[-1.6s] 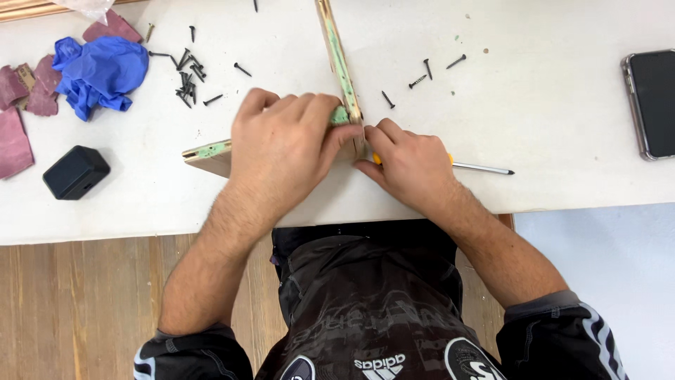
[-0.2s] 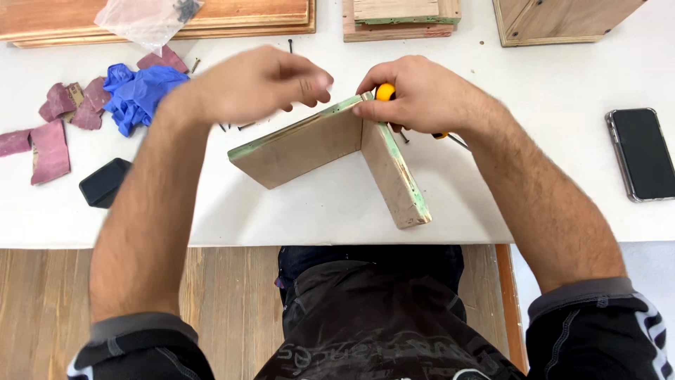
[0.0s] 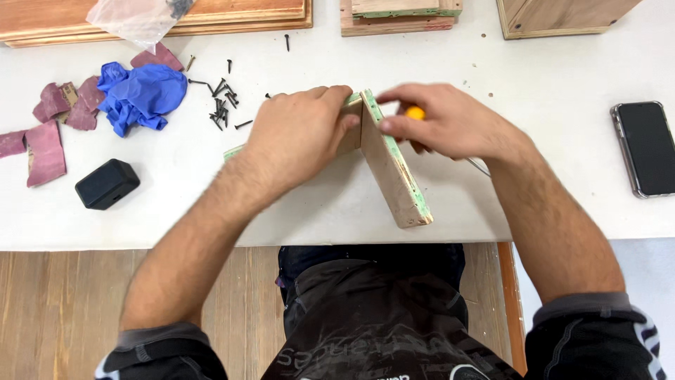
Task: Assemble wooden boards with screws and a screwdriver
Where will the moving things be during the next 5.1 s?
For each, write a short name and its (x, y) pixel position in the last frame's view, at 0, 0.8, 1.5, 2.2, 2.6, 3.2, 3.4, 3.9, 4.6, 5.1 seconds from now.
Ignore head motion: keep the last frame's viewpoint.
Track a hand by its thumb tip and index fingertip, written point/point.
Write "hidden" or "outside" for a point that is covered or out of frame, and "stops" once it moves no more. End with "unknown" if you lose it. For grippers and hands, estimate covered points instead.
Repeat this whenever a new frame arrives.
L-shaped joined plywood boards: (364, 148) (367, 139) (365, 136) (365, 132) stops
yellow and black screwdriver: (448, 140) (412, 143) (411, 145) (477, 144) (471, 144) stops
black screw: (406, 132) (406, 132) (406, 132) (406, 132) (404, 129) (397, 93) (389, 89) stops
left hand: (352, 123)/(345, 99) (357, 106)/(358, 91) (357, 106)/(356, 99) (358, 106)/(361, 95) stops
right hand: (380, 126)/(378, 107) (373, 160)/(380, 94) (370, 161)/(376, 94) (409, 175)/(416, 174) (414, 137)/(413, 129) (409, 97)/(411, 85) (400, 90)/(402, 81) (399, 96)/(396, 91) (398, 79)/(397, 113) (399, 80)/(392, 105)

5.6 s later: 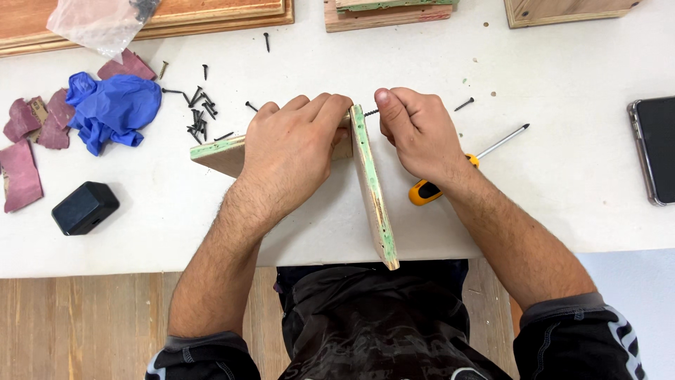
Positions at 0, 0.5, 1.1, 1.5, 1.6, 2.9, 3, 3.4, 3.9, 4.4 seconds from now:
L-shaped joined plywood boards: (347, 153) (346, 153) (347, 152) (348, 151) (347, 151) (332, 174) stops
black screw: (372, 112) (370, 113) (369, 114) (371, 113) (371, 112) hidden hidden (364, 152) (363, 149) (358, 146)
left hand: (338, 127)/(342, 113) (337, 126)/(342, 113) (340, 126)/(343, 112) (341, 124)/(345, 111) (339, 126)/(344, 114) (331, 143)/(347, 137) (329, 146)/(347, 137) (331, 142)/(348, 142) (330, 144)/(342, 138) (332, 141)/(340, 140)
right hand: (384, 86)/(384, 133) (380, 97)/(376, 124) (380, 108)/(373, 116) (380, 94)/(381, 128) (380, 92)/(384, 131) (386, 189)/(368, 199) (384, 180)/(368, 180) (374, 158)/(365, 161) (372, 154)/(364, 156) (367, 142)/(361, 162)

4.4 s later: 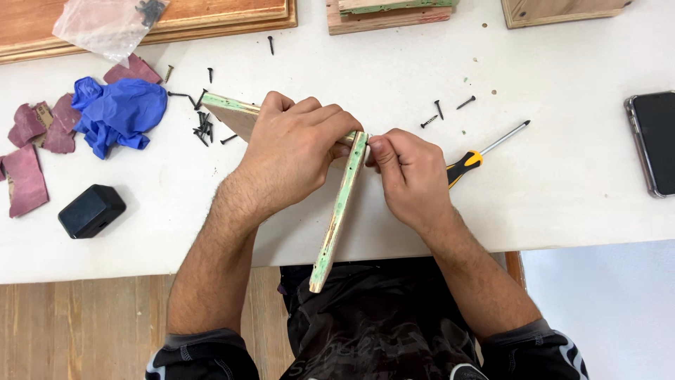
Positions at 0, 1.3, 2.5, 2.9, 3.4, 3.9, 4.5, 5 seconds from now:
yellow and black screwdriver: (469, 161) (469, 161) (469, 161) (472, 163) (499, 182) (488, 166) stops
right hand: (378, 139)/(371, 159) (376, 143)/(370, 168) (379, 142)/(367, 165) (443, 206)/(428, 173) (598, 201)/(620, 181) (574, 187)/(582, 168) (554, 191)/(548, 151) (564, 187)/(572, 162)

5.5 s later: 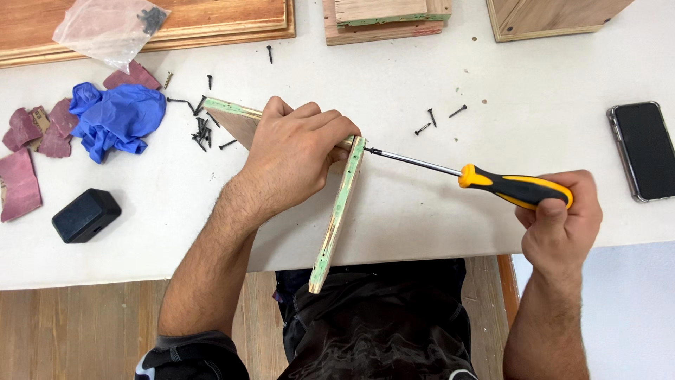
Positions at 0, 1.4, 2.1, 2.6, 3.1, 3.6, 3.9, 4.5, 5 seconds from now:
yellow and black screwdriver: (476, 177) (468, 170) (470, 170) (467, 170) (466, 167) (467, 169) (470, 168) (460, 176) (462, 173)
right hand: (555, 203)/(543, 186) (532, 185)/(520, 173) (524, 198)/(546, 169) (540, 183)/(514, 171) (541, 180)/(518, 165) (520, 197)/(547, 163) (544, 170)/(525, 176) (483, 215)/(514, 161) (480, 197)/(502, 164)

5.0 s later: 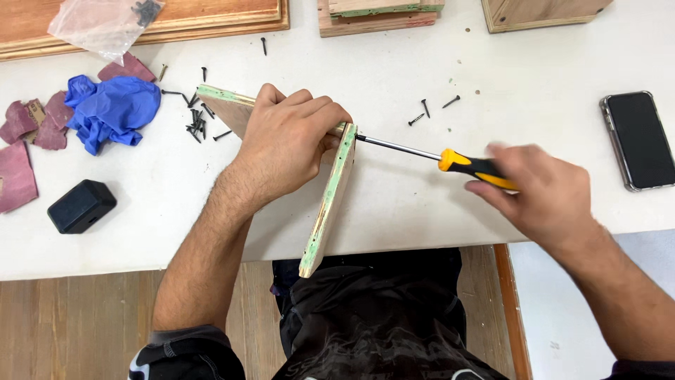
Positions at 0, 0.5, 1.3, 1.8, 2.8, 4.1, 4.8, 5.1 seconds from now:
L-shaped joined plywood boards: (332, 160) (332, 161) (331, 161) (332, 161) (324, 191) (313, 184) (318, 163) (318, 161)
yellow and black screwdriver: (454, 161) (452, 167) (449, 164) (448, 164) (470, 170) (450, 144) stops
black screw: (358, 137) (358, 137) (355, 137) (356, 137) (330, 149) (305, 223) (338, 197) (338, 197)
black screw: (417, 119) (417, 119) (417, 119) (417, 119) (417, 119) (410, 122) (348, 144) (342, 149)
left hand: (326, 130)/(339, 131) (325, 130)/(340, 131) (317, 131)/(339, 129) (320, 129)/(340, 128) (304, 142)/(325, 137) (308, 207)/(292, 216) (320, 203)/(321, 187) (322, 201)/(323, 187)
right hand: (471, 185)/(492, 151) (459, 197)/(478, 151) (457, 179)/(466, 159) (442, 178)/(462, 156) (472, 178)/(471, 160) (419, 124)/(415, 118) (355, 149)/(356, 136) (347, 153)/(348, 142)

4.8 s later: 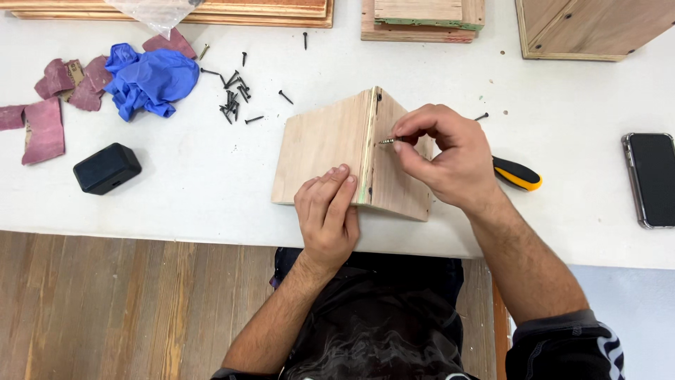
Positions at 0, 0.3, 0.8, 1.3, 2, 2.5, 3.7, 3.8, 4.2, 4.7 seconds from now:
yellow and black screwdriver: (483, 163) (483, 163) (483, 163) (483, 163) (483, 163) (483, 163) (485, 159) (492, 153) (538, 145) (517, 131)
right hand: (395, 146)/(399, 134) (386, 149)/(390, 138) (381, 148)/(382, 146) (376, 136)/(397, 155) (377, 143)/(388, 153) (386, 148)/(385, 142) (505, 184)/(512, 162) (512, 178)/(531, 157) (645, 146)/(635, 127) (618, 119)/(623, 96)

